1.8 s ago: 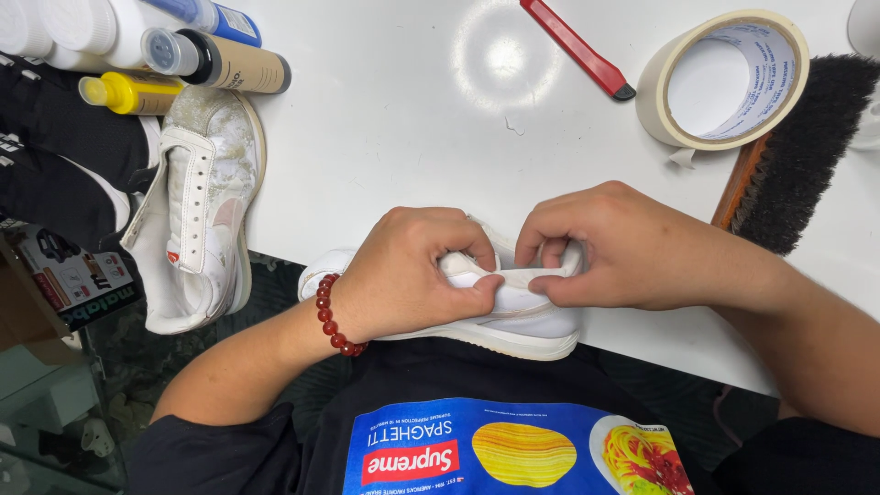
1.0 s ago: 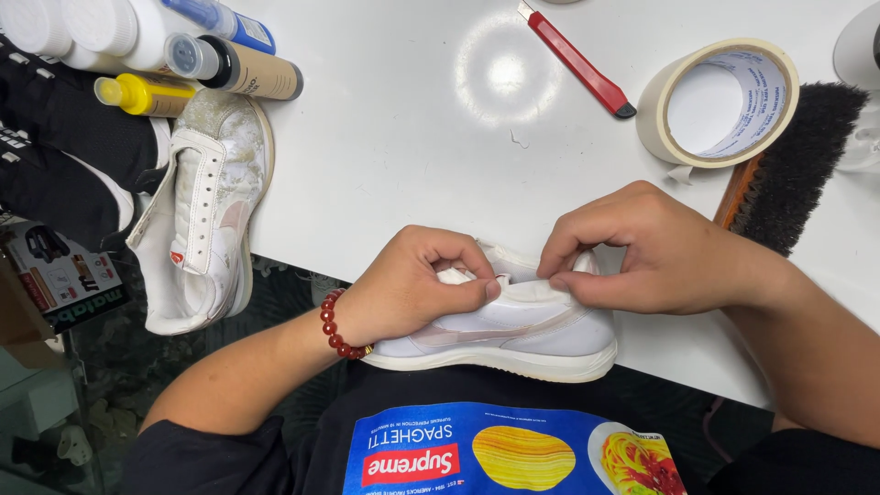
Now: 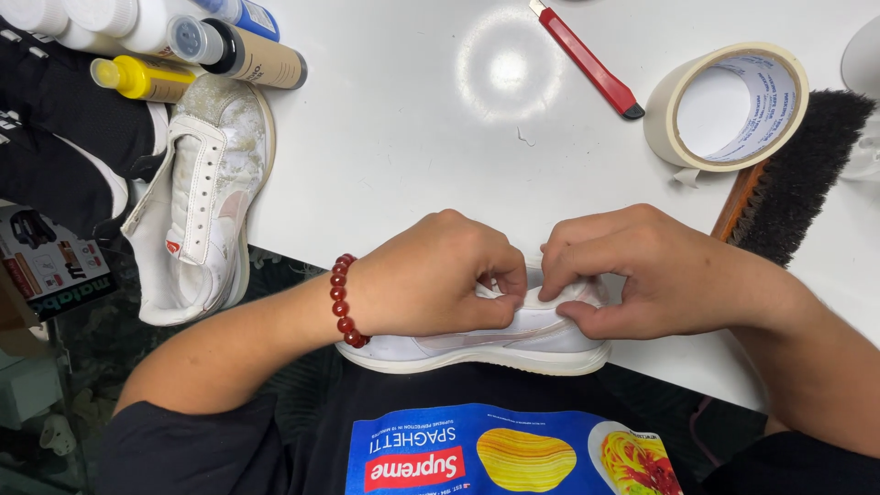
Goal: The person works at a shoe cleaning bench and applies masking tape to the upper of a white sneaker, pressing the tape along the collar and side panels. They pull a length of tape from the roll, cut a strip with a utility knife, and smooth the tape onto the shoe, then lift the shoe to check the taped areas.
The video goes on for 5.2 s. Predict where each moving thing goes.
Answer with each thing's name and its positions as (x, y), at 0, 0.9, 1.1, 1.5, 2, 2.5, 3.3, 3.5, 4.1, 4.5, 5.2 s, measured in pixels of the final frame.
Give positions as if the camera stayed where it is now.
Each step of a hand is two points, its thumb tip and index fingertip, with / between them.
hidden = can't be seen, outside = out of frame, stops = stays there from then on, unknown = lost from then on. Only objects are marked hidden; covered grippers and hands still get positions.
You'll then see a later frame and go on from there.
left hand: (510, 309)/(510, 302) (520, 315)/(519, 301) (534, 303)/(540, 288) (533, 304)/(529, 295) (525, 307)/(519, 299) (528, 310)/(528, 303) (529, 316)/(519, 306) (527, 313)/(519, 308) (514, 325)/(517, 308) (512, 322)/(517, 303) (511, 342)/(521, 310)
right hand: (570, 319)/(553, 301) (584, 310)/(560, 293) (582, 305)/(564, 286) (586, 317)/(575, 308) (592, 318)/(582, 306) (583, 307)/(580, 299) (570, 301)/(550, 293) (576, 311)/(561, 301) (578, 333)/(568, 314) (568, 335)/(562, 321) (561, 316)/(550, 309)

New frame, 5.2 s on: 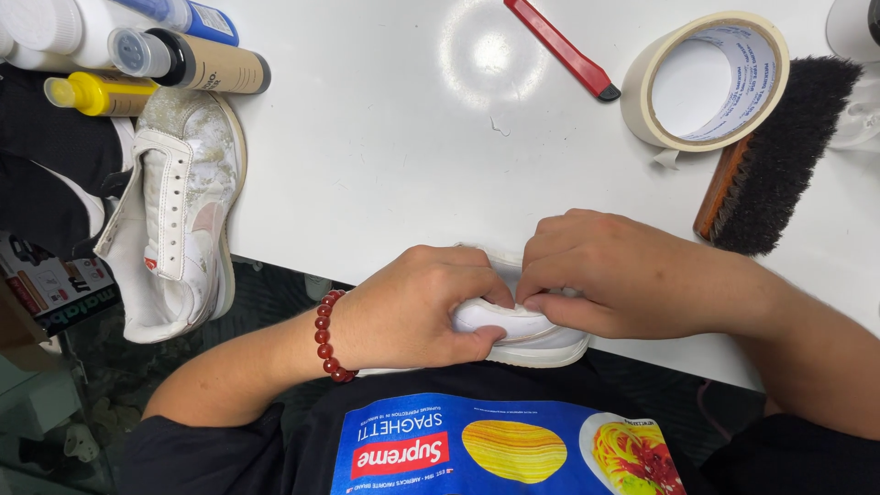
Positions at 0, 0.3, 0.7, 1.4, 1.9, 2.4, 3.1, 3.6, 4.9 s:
left hand: (494, 341)/(504, 308) (493, 339)/(503, 307) (494, 336)/(503, 305) (489, 331)/(502, 318) (496, 344)/(499, 310) (500, 350)/(494, 316) (501, 350)/(495, 318) (499, 348)/(524, 331) (498, 344)/(520, 328)
right hand: (545, 313)/(534, 305) (550, 333)/(549, 317) (548, 320)/(567, 326) (565, 341)/(571, 326) (535, 319)/(526, 315) (531, 335)/(525, 322) (566, 331)/(539, 318) (586, 338)/(572, 320) (572, 330)/(561, 306)

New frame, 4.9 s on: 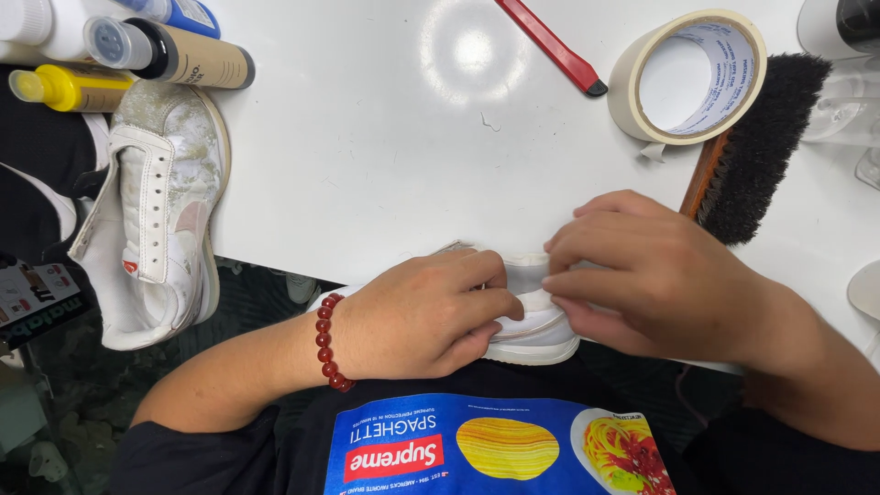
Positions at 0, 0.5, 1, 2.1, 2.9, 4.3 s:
left hand: (490, 336)/(512, 319) (492, 341)/(489, 310) (496, 339)/(482, 307) (483, 338)/(492, 299) (490, 332)/(493, 312) (487, 338)/(484, 333)
right hand: (563, 318)/(552, 295) (517, 327)/(519, 316) (559, 308)/(547, 294) (569, 318)/(556, 305) (570, 324)/(540, 309) (550, 347)/(547, 340)

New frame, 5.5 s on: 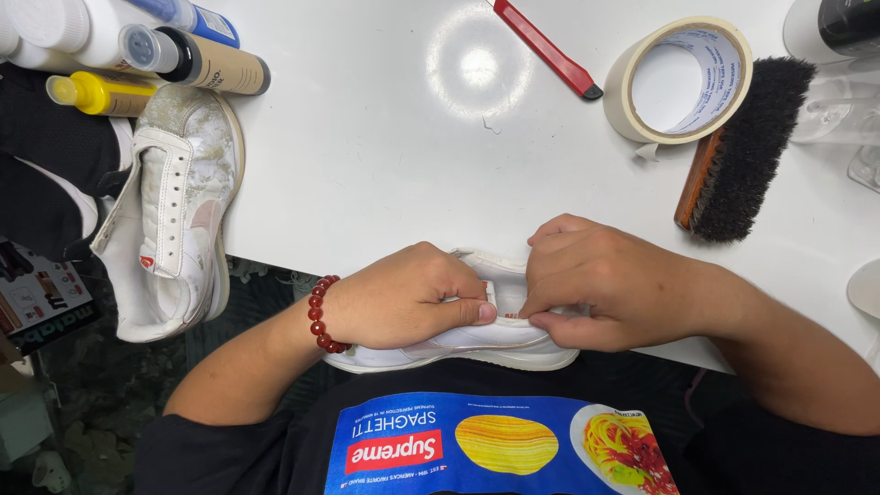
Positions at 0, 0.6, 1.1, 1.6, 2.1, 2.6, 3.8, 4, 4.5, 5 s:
white sneaker with masking tape: (448, 313) (447, 315) (449, 316) (437, 291) (438, 257) (424, 254) (431, 227) (381, 112) outside (336, 113)
left hand: (491, 316)/(465, 327) (490, 309)/(463, 322) (492, 352)/(485, 335) (463, 344)/(458, 319) (473, 331)/(471, 301) (465, 326)/(451, 314) (367, 255)/(282, 167) (321, 192)/(243, 5) (437, 18)/outside outside
right hand: (541, 329)/(534, 327) (552, 332)/(544, 320) (515, 359)/(517, 341) (501, 351)/(494, 326) (488, 318)/(486, 296) (517, 316)/(518, 294) (559, 277)/(591, 224) (578, 227)/(606, 167) (630, 116)/outside (708, 144)/(625, 42)

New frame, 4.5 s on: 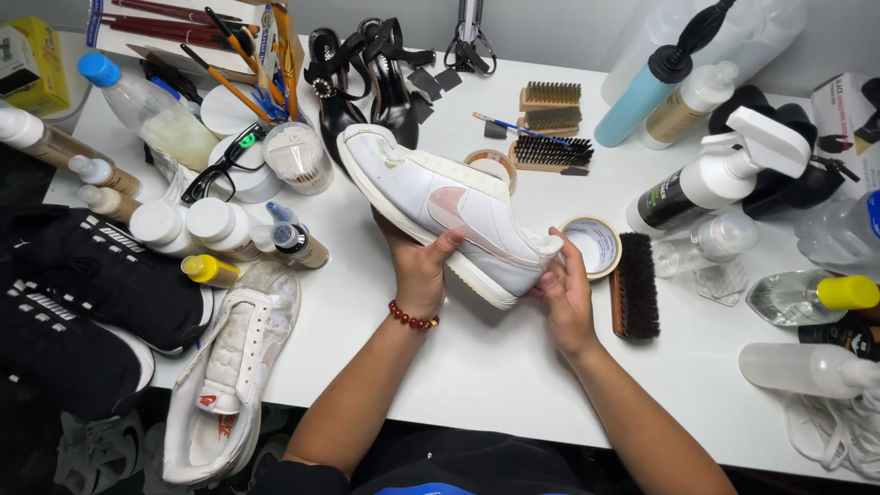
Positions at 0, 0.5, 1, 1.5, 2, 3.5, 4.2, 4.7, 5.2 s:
white sneaker with masking tape: (443, 213) (427, 264) (437, 266) (443, 264) (445, 256) (463, 289) outside outside outside
stained white sneaker without tape: (234, 371) (234, 371) (234, 371) (234, 371) (234, 371) (234, 371) (234, 371) (234, 371) (298, 397)
left hand: (460, 232)/(403, 185) (371, 220)/(480, 220) (453, 241)/(487, 245) (439, 233)/(473, 232) (436, 229)/(471, 223) (411, 245)/(471, 237) (178, 418)/(260, 388) (91, 468)/(166, 430) (28, 483)/(120, 408)
right hand: (548, 272)/(552, 230) (586, 281)/(535, 247) (522, 318)/(518, 250) (474, 290)/(471, 211) (456, 349)/(463, 288) (567, 331)/(525, 333) outside (330, 466)/(266, 445) (359, 417)/(339, 402)

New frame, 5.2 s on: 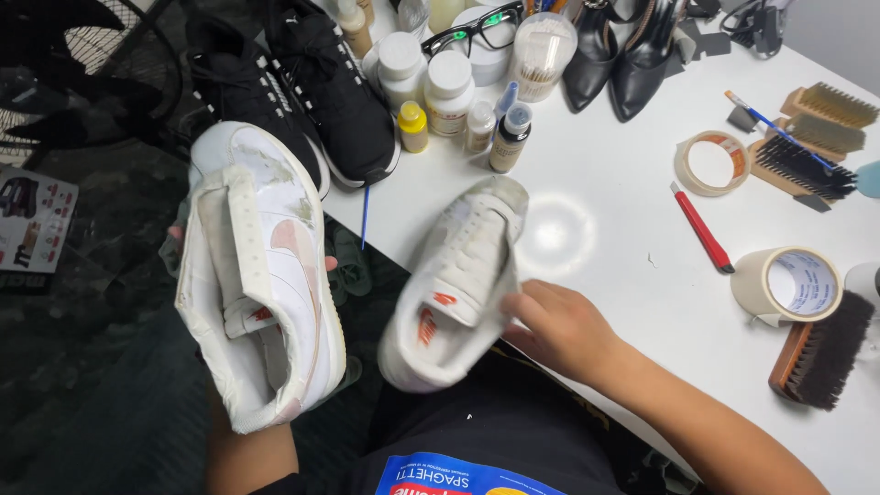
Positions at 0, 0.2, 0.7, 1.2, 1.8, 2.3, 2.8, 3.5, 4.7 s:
white sneaker with masking tape: (261, 275) (318, 264) (385, 214) (463, 227) (457, 264) (508, 257) (475, 281) (392, 256) (491, 267)
stained white sneaker without tape: (457, 282) (539, 318) (613, 297) (652, 307) (634, 328) (655, 296) (644, 308) (667, 321) (686, 311)
left hand: (224, 217)/(310, 199) (230, 224)/(313, 191) (367, 188)/(370, 110) (470, 197)/(501, 102) (480, 256)/(501, 176) (472, 213)/(538, 193) (491, 267)/(530, 194) (434, 216)/(442, 186) (696, 304)/(685, 220)
right hand: (503, 333)/(507, 309) (585, 367)/(609, 344) (629, 352)/(655, 336) (655, 366)/(696, 349) (682, 347)/(691, 346) (676, 336)/(701, 315) (658, 352)/(687, 313) (698, 360)/(689, 323) (692, 345)/(668, 311)

